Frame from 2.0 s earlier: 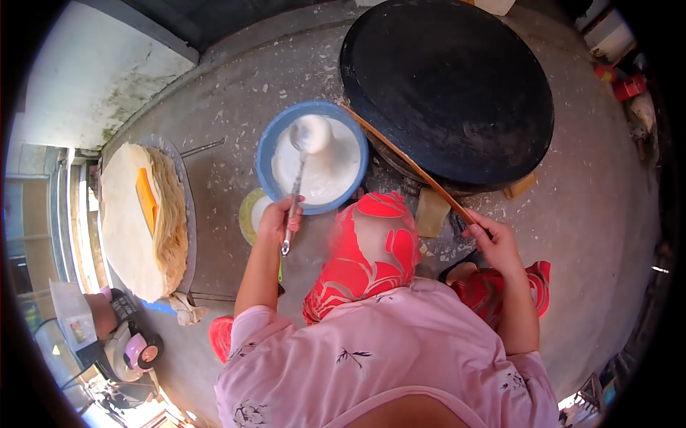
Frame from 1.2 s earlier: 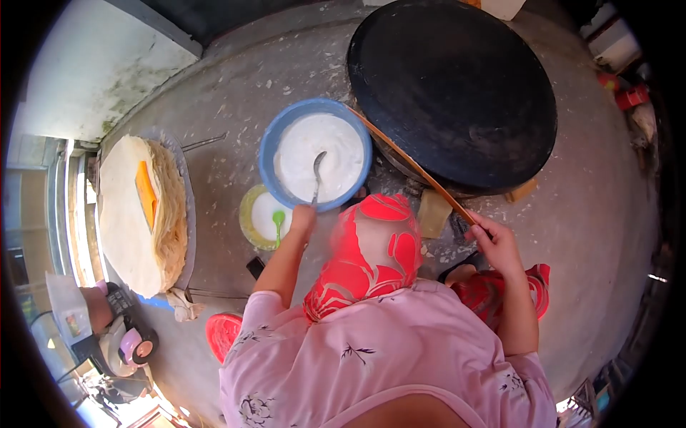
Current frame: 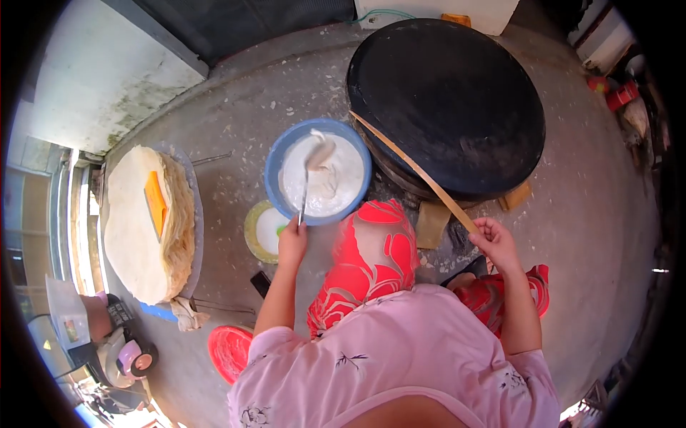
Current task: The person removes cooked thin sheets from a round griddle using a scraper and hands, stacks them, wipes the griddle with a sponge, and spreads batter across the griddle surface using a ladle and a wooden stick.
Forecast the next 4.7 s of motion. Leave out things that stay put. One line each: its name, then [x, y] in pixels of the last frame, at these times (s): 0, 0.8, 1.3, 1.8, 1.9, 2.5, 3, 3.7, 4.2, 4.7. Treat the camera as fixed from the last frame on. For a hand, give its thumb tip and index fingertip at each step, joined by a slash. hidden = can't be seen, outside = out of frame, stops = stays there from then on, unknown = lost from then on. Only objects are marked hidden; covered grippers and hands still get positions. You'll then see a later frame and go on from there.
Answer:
metal ladle: [305, 187] [329, 204] [287, 207] [282, 184] [296, 185] [326, 94] [365, 95] [363, 43] [352, 37] [318, 167]
long wooden spreading stick: [423, 177] [419, 175] [427, 170] [437, 172] [434, 176] [447, 133] [421, 107] [422, 121] [404, 95] [424, 72]
left hand: [300, 222]/[300, 219] [320, 217]/[324, 221] [276, 234]/[290, 234] [272, 221]/[289, 215] [283, 217]/[298, 214] [319, 129]/[331, 125] [370, 119]/[372, 116] [355, 58]/[366, 58] [339, 60]/[362, 46] [311, 187]/[325, 175]
right hand: [471, 236]/[472, 226] [467, 234]/[468, 222] [470, 240]/[472, 226] [470, 242]/[470, 232] [469, 240]/[468, 229] [478, 200]/[482, 177] [456, 158]/[452, 134] [467, 159]/[456, 138] [442, 124]/[434, 105] [449, 110]/[443, 94]

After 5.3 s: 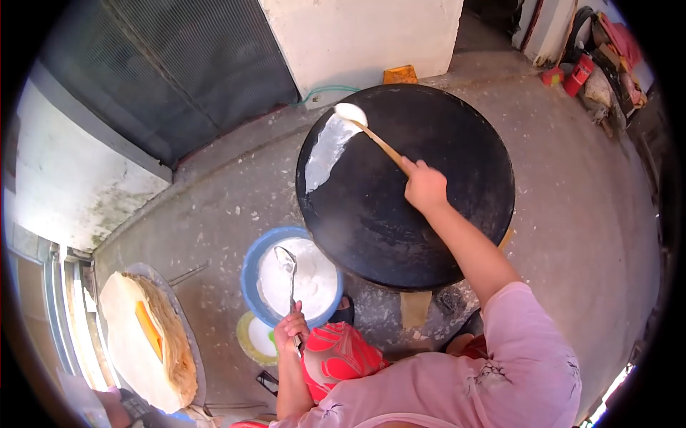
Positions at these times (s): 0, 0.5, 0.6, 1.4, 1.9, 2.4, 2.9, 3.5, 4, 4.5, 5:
metal ladle: [292, 292] [290, 290] [291, 290] [288, 290] [289, 287] [286, 288] [257, 298] [283, 299] [279, 296] [277, 300] [274, 299]
long wooden spreading stick: [388, 151] [364, 164] [391, 134] [424, 149] [411, 144] [459, 143] [487, 141] [470, 150] [439, 161] [443, 168] [421, 191]
left hand: [291, 313]/[298, 303] [289, 312]/[296, 301] [290, 313]/[297, 302] [288, 311]/[294, 300] [288, 310]/[295, 299] [286, 311]/[293, 299] [259, 318]/[267, 308] [283, 324]/[294, 311] [278, 321]/[291, 310] stops
right hand: [409, 183]/[404, 164] [397, 191]/[393, 169] [412, 177]/[408, 156] [435, 195]/[443, 169] [430, 177]/[432, 156] [464, 188]/[469, 165] [495, 165]/[490, 153] [481, 168]/[474, 161] [459, 180]/[455, 172] [458, 196]/[454, 187] [454, 210]/[448, 201]

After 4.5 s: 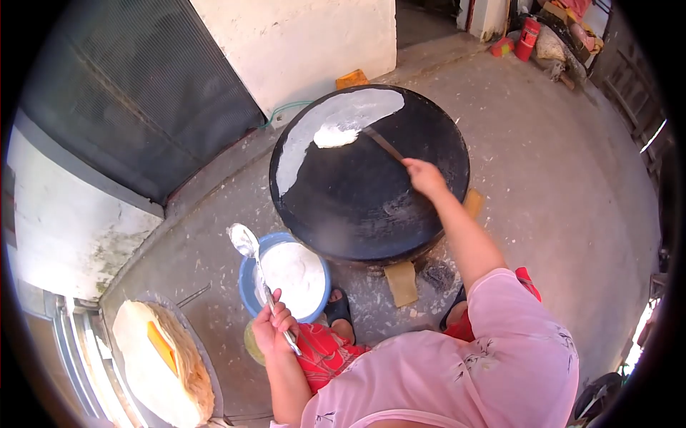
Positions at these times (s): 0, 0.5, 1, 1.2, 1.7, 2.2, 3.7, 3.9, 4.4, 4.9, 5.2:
metal ladle: [264, 282] [261, 283] [259, 286] [257, 287] [252, 294] [246, 302] [248, 308] [248, 306] [258, 302] [264, 298] [268, 294]
long wooden spreading stick: [390, 149] [372, 171] [355, 189] [359, 199] [364, 258] [294, 233] [344, 258] [357, 272] [386, 272] [430, 246] [424, 259]
left hand: [266, 303]/[277, 291] [265, 305]/[275, 293] [263, 307]/[272, 294] [262, 306]/[270, 294] [257, 311]/[265, 300] [250, 319]/[259, 308] [251, 320]/[260, 310] [252, 319]/[262, 309] [259, 316]/[270, 306] [265, 310]/[276, 301] [268, 307]/[280, 297]
right hand: [409, 169]/[405, 163] [406, 181]/[399, 175] [380, 201]/[374, 195] [393, 210]/[386, 203] [394, 283]/[392, 269] [306, 262]/[304, 236] [351, 301]/[350, 272] [365, 309]/[363, 280] [399, 298]/[393, 273] [442, 279]/[438, 262] [449, 278]/[442, 260]

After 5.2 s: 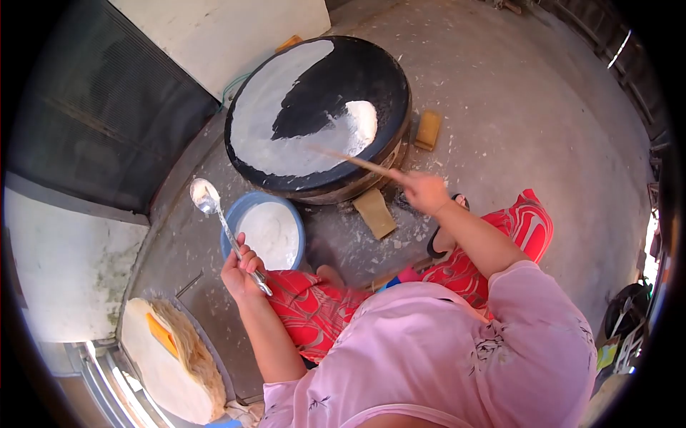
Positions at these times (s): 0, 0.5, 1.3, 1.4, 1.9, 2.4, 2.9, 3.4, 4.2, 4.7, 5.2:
metal ladle: [229, 233] [233, 221] [240, 202] [240, 199] [242, 193] [241, 196] [235, 213] [233, 221] [226, 226] stops
long wooden spreading stick: [377, 169] [420, 134] [400, 81] [397, 62] [385, 45] [381, 52] [349, 78] [343, 77] [329, 105] [322, 140] [337, 143]
right hand: [410, 184]/[396, 166] [443, 150]/[428, 133] [425, 84]/[410, 77] [419, 71]/[405, 64] [407, 52]/[390, 45] [393, 65]/[387, 63] [372, 80]/[368, 79] [352, 88]/[347, 86] [351, 109]/[346, 107] [343, 143]/[330, 135] [361, 151]/[346, 138]

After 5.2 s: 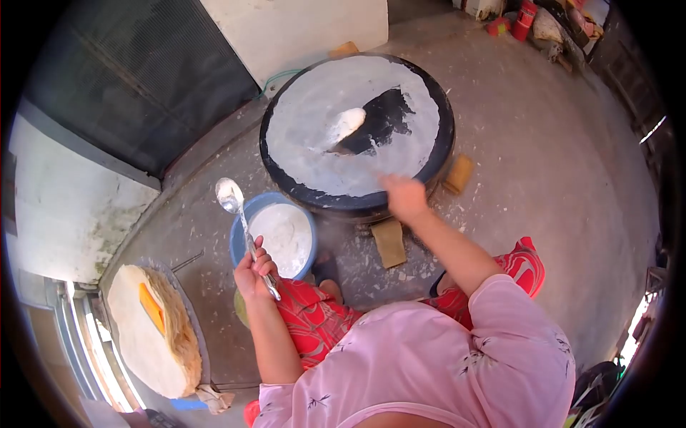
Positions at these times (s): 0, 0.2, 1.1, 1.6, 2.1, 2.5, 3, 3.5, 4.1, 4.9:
metal ladle: [248, 233] [248, 232] [257, 225] [264, 223] [267, 227] [266, 230] [277, 234] [309, 219] [278, 201] [271, 254]
long wooden spreading stick: [375, 173] [396, 138] [434, 131] [453, 128] [421, 154] [412, 176] [387, 183] [378, 190] [392, 180] [406, 214]
left hand: [249, 250]/[258, 238] [249, 249]/[259, 238] [251, 247]/[262, 234] [255, 244]/[266, 232] [260, 244]/[271, 233] [259, 245]/[273, 236] [271, 253]/[287, 244] [309, 228]/[318, 230] [274, 216]/[289, 202] [256, 269]/[267, 265]
right hand: [396, 188]/[385, 171] [411, 167]/[408, 150] [445, 151]/[444, 140] [463, 145]/[458, 140] [437, 167]/[433, 160] [429, 189]/[424, 181] [408, 196]/[403, 189] [391, 205]/[386, 197] [387, 197]/[384, 190] [415, 245]/[412, 219]

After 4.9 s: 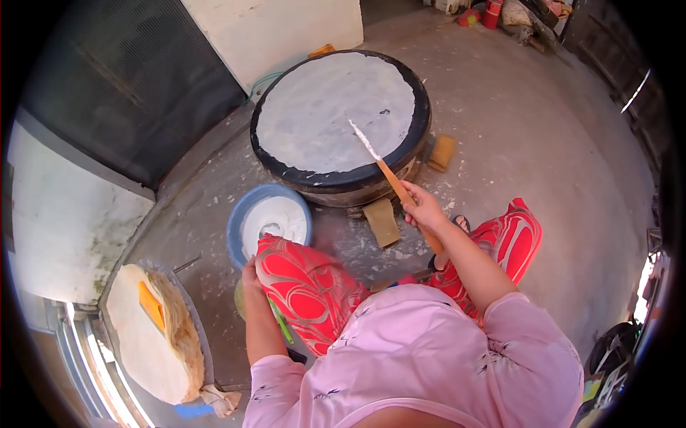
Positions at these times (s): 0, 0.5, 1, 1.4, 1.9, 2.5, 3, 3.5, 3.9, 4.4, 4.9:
long wooden spreading stick: [392, 180] [386, 169] [411, 153] [414, 146] [416, 156] [411, 162] [392, 153] [415, 171] [418, 161] [402, 165] [403, 157]
left hand: [253, 255]/[264, 250] [264, 278]/[273, 272] [266, 281]/[275, 275] [265, 287]/[272, 280] [243, 281]/[246, 270] [266, 279]/[252, 262] stops
right hand: [404, 207]/[398, 184] [400, 191]/[394, 178] [419, 166]/[416, 157] [420, 165]/[417, 154] [423, 166]/[419, 156] [420, 181]/[415, 170] [401, 172]/[398, 157] [424, 185]/[420, 172] [426, 177]/[423, 165] [409, 182]/[407, 164] [414, 184]/[412, 166]

